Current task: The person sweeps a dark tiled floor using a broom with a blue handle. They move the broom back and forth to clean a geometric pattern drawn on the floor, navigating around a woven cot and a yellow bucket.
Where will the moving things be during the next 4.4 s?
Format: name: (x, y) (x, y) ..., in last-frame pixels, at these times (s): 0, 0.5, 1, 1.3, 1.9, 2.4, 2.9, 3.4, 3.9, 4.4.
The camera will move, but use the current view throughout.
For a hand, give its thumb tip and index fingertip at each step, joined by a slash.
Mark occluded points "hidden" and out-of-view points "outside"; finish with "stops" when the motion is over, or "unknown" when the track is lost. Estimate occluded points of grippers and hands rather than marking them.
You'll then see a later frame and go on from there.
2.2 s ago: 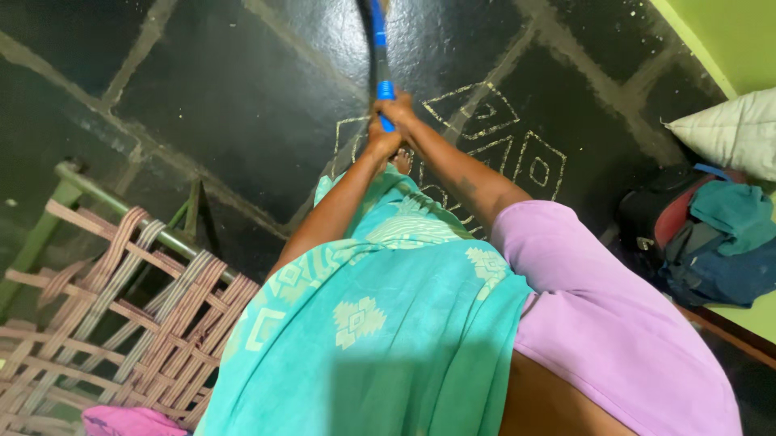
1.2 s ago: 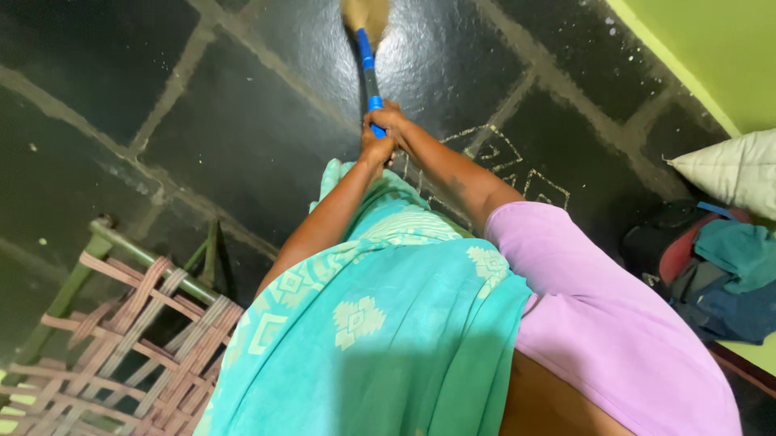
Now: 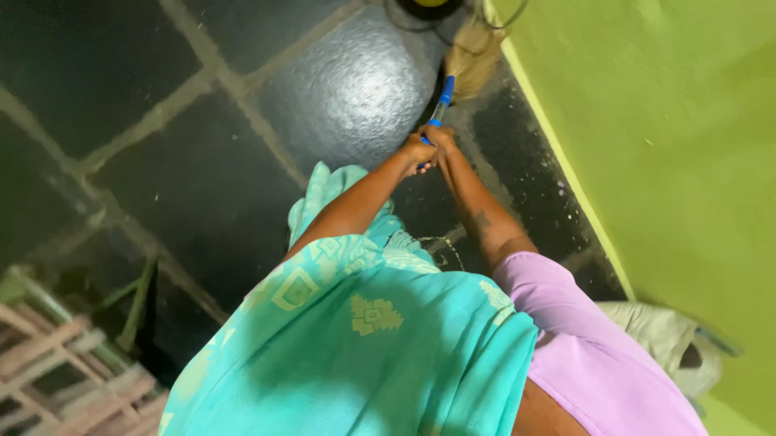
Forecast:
grass broom with blue handle: (446, 93) (335, 84) (234, 64) (260, 99) (133, 114) (205, 143) (113, 157) (166, 171) (125, 196) (157, 215)
left hand: (438, 152)/(436, 143) (337, 163)/(331, 154) (296, 150)/(275, 134) (284, 170)/(281, 161) (200, 184)/(181, 168) (231, 196)/(232, 193) (199, 199)/(176, 193) (235, 164)/(231, 167) (216, 177)/(209, 195) (227, 184)/(220, 186)
right hand: (417, 133)/(422, 135) (315, 136)/(320, 138) (268, 128)/(274, 119) (262, 149)/(269, 148) (181, 164)/(185, 156) (208, 183)/(217, 182) (179, 189)/(181, 186) (225, 182)/(226, 174) (205, 199)/(199, 190) (217, 211)/(218, 202)

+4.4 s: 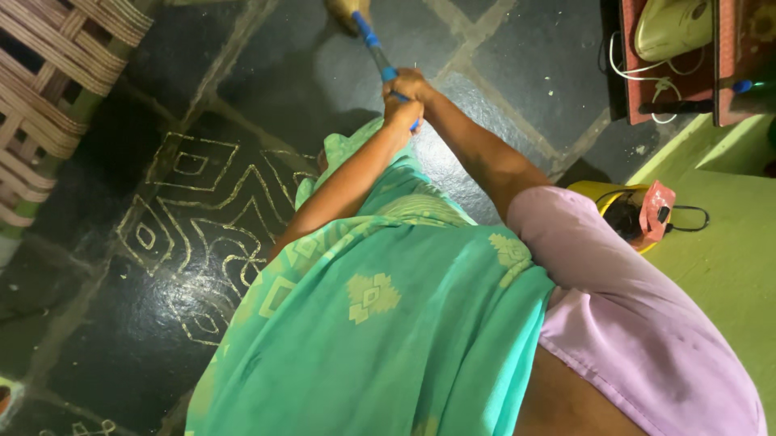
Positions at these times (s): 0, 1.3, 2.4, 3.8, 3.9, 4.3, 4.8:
grass broom with blue handle: (369, 36) (273, 102) (209, 82) (273, 82) (259, 79) (273, 64) (272, 92)
left hand: (420, 106)/(416, 99) (327, 171)/(321, 161) (244, 138)/(241, 136) (314, 151)/(292, 128) (315, 139)/(301, 126) (294, 135)/(287, 111) (333, 163)/(321, 140)
right hand: (382, 94)/(388, 90) (306, 148)/(314, 142) (226, 114)/(237, 115) (292, 114)/(294, 116) (285, 108)/(288, 109) (279, 101)/(285, 103) (296, 141)/(302, 137)

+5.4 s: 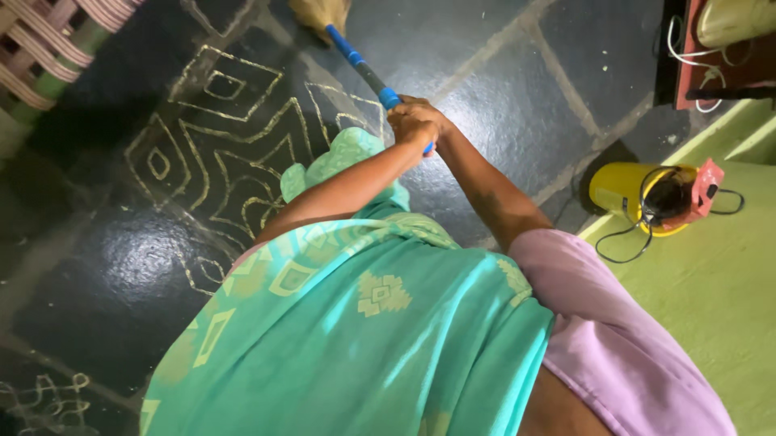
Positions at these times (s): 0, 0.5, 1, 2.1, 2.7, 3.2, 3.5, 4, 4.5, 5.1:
grass broom with blue handle: (350, 53) (425, 104) (362, 146) (135, 255) (153, 179) (93, 187) (166, 158) (263, 167) (200, 269) (284, 275)
left hand: (433, 128)/(414, 114) (454, 167)/(445, 150) (421, 208)/(417, 201) (215, 247)/(216, 249) (204, 223)/(188, 209) (171, 224)/(158, 216) (233, 223)/(215, 203) (299, 247)/(291, 215) (273, 261)/(277, 259) (353, 284)/(345, 276)
right hand: (395, 112)/(394, 108) (422, 134)/(429, 129) (383, 187)/(388, 181) (189, 267)/(195, 257) (189, 209)/(194, 199) (149, 222)/(163, 198) (208, 204)/(214, 194) (281, 212)/(287, 201) (263, 314)/(262, 304) (343, 322)/(341, 315)

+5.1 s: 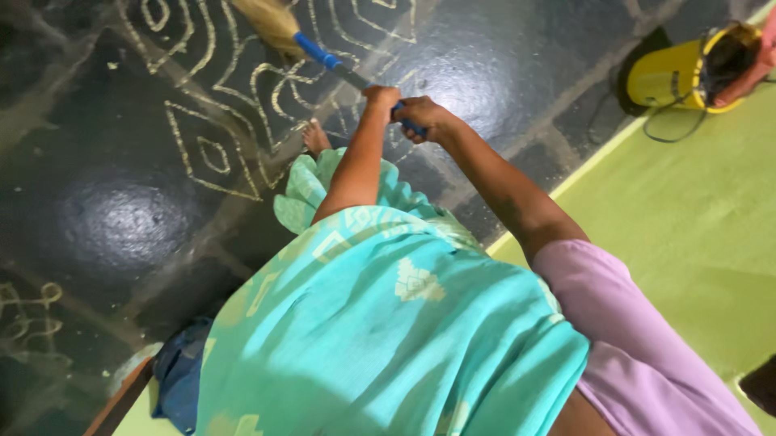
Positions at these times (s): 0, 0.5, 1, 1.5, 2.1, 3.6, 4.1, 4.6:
grass broom with blue handle: (323, 56) (427, 27) (316, 99) (338, 22) outside outside outside (318, 58)
left hand: (403, 84)/(390, 86) (475, 69)/(471, 75) (397, 100)/(389, 108) (404, 63)/(396, 65) (346, 51)/(342, 47) outside outside outside
right hand: (395, 116)/(391, 111) (458, 91)/(459, 93) (406, 136)/(399, 133) (392, 96)/(393, 94) (357, 6)/(357, 24) outside outside outside

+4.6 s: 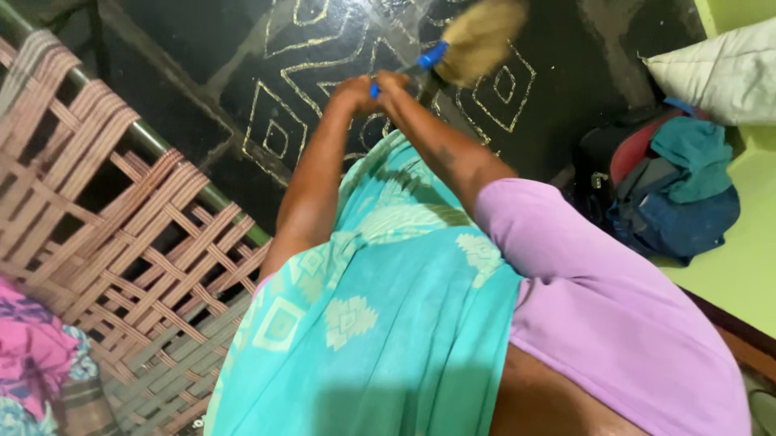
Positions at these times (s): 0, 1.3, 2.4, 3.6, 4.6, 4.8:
grass broom with blue handle: (430, 58) (567, 80) outside outside outside outside
left hand: (382, 106)/(370, 97) (487, 111)/(492, 84) outside outside outside outside/(276, 4)
right hand: (367, 66)/(372, 72) (523, 63)/(517, 73) outside outside outside outside

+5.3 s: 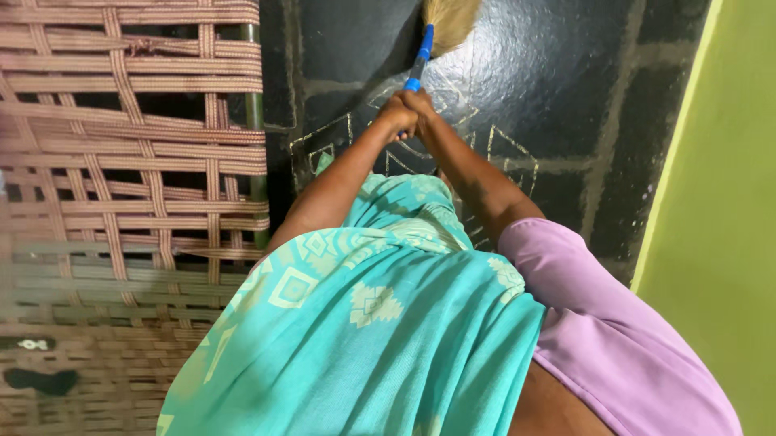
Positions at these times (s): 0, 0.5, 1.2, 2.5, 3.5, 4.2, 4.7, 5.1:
grass broom with blue handle: (426, 48) (388, 20) (410, 7) (467, 11) outside outside outside outside
left hand: (413, 127)/(411, 126) (449, 102)/(427, 104) (470, 87)/(470, 88) (514, 99)/(513, 96) (449, 57)/(448, 51) (438, 45)/(438, 35) (445, 17)/(445, 14) outside
right hand: (387, 104)/(393, 93) (410, 96)/(408, 77) (431, 77)/(430, 51) (481, 79)/(481, 62) (433, 19)/(442, 15) (434, 5)/(448, 6) outside outside

